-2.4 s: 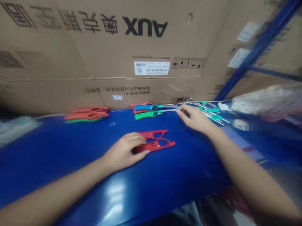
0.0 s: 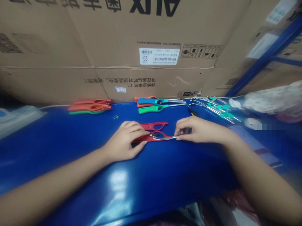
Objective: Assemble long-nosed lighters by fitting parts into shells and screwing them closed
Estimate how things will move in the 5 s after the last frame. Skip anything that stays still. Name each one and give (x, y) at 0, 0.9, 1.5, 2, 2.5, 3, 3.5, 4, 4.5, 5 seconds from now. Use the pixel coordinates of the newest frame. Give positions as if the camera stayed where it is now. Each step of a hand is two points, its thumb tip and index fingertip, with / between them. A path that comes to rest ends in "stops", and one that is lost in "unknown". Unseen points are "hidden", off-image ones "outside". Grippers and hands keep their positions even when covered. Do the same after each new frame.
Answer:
metal nozzle tube with wire and teal collar: (176, 137) (172, 138) (173, 137) (173, 137) (173, 137) (172, 138) (170, 139) (171, 139) (169, 139) (168, 139)
right hand: (176, 139)/(176, 139) (171, 139)/(172, 138) (172, 140)/(177, 137) (172, 136)/(173, 138) (172, 135)/(176, 139) (176, 136)/(178, 142) (168, 138)/(171, 140) (166, 139)/(169, 139) (160, 143)/(161, 140) (161, 141)/(160, 140)

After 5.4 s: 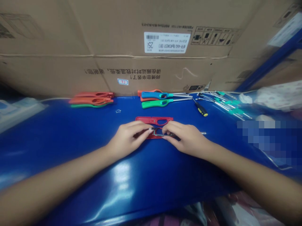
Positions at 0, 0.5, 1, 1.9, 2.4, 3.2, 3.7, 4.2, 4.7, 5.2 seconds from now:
left hand: (150, 132)/(153, 130) (150, 132)/(152, 129) (151, 132)/(153, 131) (151, 133)/(153, 131) (150, 131)/(151, 131) (150, 136)/(155, 133) (150, 135)/(154, 133) (150, 136)/(155, 132) (151, 136)/(155, 134) (152, 139)/(154, 135)
right hand: (166, 137)/(164, 135) (167, 136)/(164, 138) (164, 139)/(167, 139) (168, 137)/(167, 138) (172, 145)/(170, 146) (171, 144)/(168, 145) (175, 142)/(166, 138) (169, 139)/(167, 140) (169, 138)/(170, 138) (171, 136)/(172, 134)

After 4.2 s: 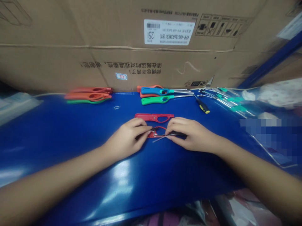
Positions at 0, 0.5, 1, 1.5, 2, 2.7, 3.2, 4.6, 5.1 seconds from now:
red lighter shell half: (153, 134) (153, 134) (154, 135) (154, 136) (156, 136) (157, 136) (157, 136) (152, 139) (152, 140)
left hand: (150, 133)/(155, 129) (151, 134)/(155, 132) (152, 137)/(154, 133) (154, 140)/(158, 132) (153, 140)/(160, 140) (153, 140)/(159, 140) (153, 140)/(160, 140) (155, 142)/(156, 144) (156, 143)/(157, 144)
right hand: (170, 137)/(167, 137) (170, 135)/(171, 135) (172, 133)/(173, 131) (170, 138)/(172, 138) (172, 139)/(175, 140) (168, 140)/(165, 140) (168, 140)/(165, 141) (166, 142)/(166, 144) (166, 142)/(167, 144)

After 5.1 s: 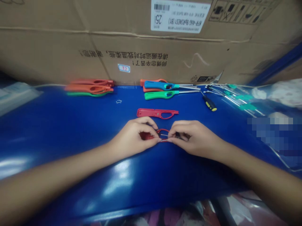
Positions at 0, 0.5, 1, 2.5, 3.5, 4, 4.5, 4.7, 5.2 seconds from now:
red lighter shell half: (155, 136) (155, 138) (156, 136) (160, 134) (161, 132) (160, 132) (161, 132) stops
metal nozzle tube with wire and teal collar: (176, 137) (176, 137) (177, 137) (178, 136) (179, 135) (179, 135) (179, 135) (179, 135) (182, 134)
left hand: (160, 139)/(160, 141) (159, 142)/(162, 140) (160, 141)/(162, 143) (159, 141)/(165, 141) (158, 139)/(163, 132) (159, 139)/(163, 127) (160, 139)/(164, 132) (161, 139)/(164, 133) (159, 137)/(162, 130)
right hand: (170, 139)/(171, 141) (170, 138)/(172, 140) (172, 137)/(173, 138) (174, 136)/(176, 138) (176, 134)/(175, 135) (172, 132)/(171, 133) (171, 131)/(171, 134) (174, 132)/(173, 136) (177, 128)/(173, 128)

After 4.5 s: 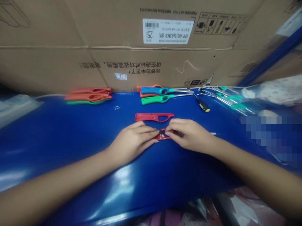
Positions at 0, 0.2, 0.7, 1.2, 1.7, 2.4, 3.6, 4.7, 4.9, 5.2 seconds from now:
metal nozzle tube with wire and teal collar: (176, 136) (175, 137) (178, 136) (181, 133) stops
small teal plastic trigger: hidden hidden hidden hidden hidden (181, 111) (163, 133) stops
right hand: (168, 133)/(168, 136) (170, 134)/(170, 138) (173, 130)/(169, 130) (224, 96)/(219, 93) (219, 102)/(214, 97) (188, 113)/(185, 115) (170, 135)/(171, 137) (169, 137)/(170, 140) stops

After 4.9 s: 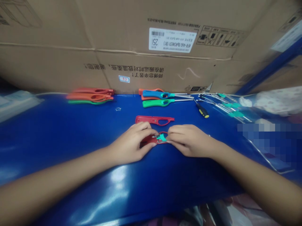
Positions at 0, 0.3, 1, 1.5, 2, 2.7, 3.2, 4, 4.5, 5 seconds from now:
left hand: (155, 143)/(160, 137) (155, 144)/(164, 135) (156, 144)/(164, 141) (155, 144)/(166, 135) (155, 143)/(165, 139) (155, 143)/(164, 141) (154, 142)/(162, 134) (155, 141)/(160, 134) (155, 141)/(159, 136) (155, 142)/(160, 132)
right hand: (170, 141)/(170, 144) (171, 143)/(170, 145) (165, 144)/(164, 142) (169, 140)/(169, 140) (172, 141)/(179, 141) (171, 141)/(181, 141) (171, 138)/(178, 136) (174, 141)/(174, 144) (173, 141)/(173, 143) (172, 143)/(170, 144)

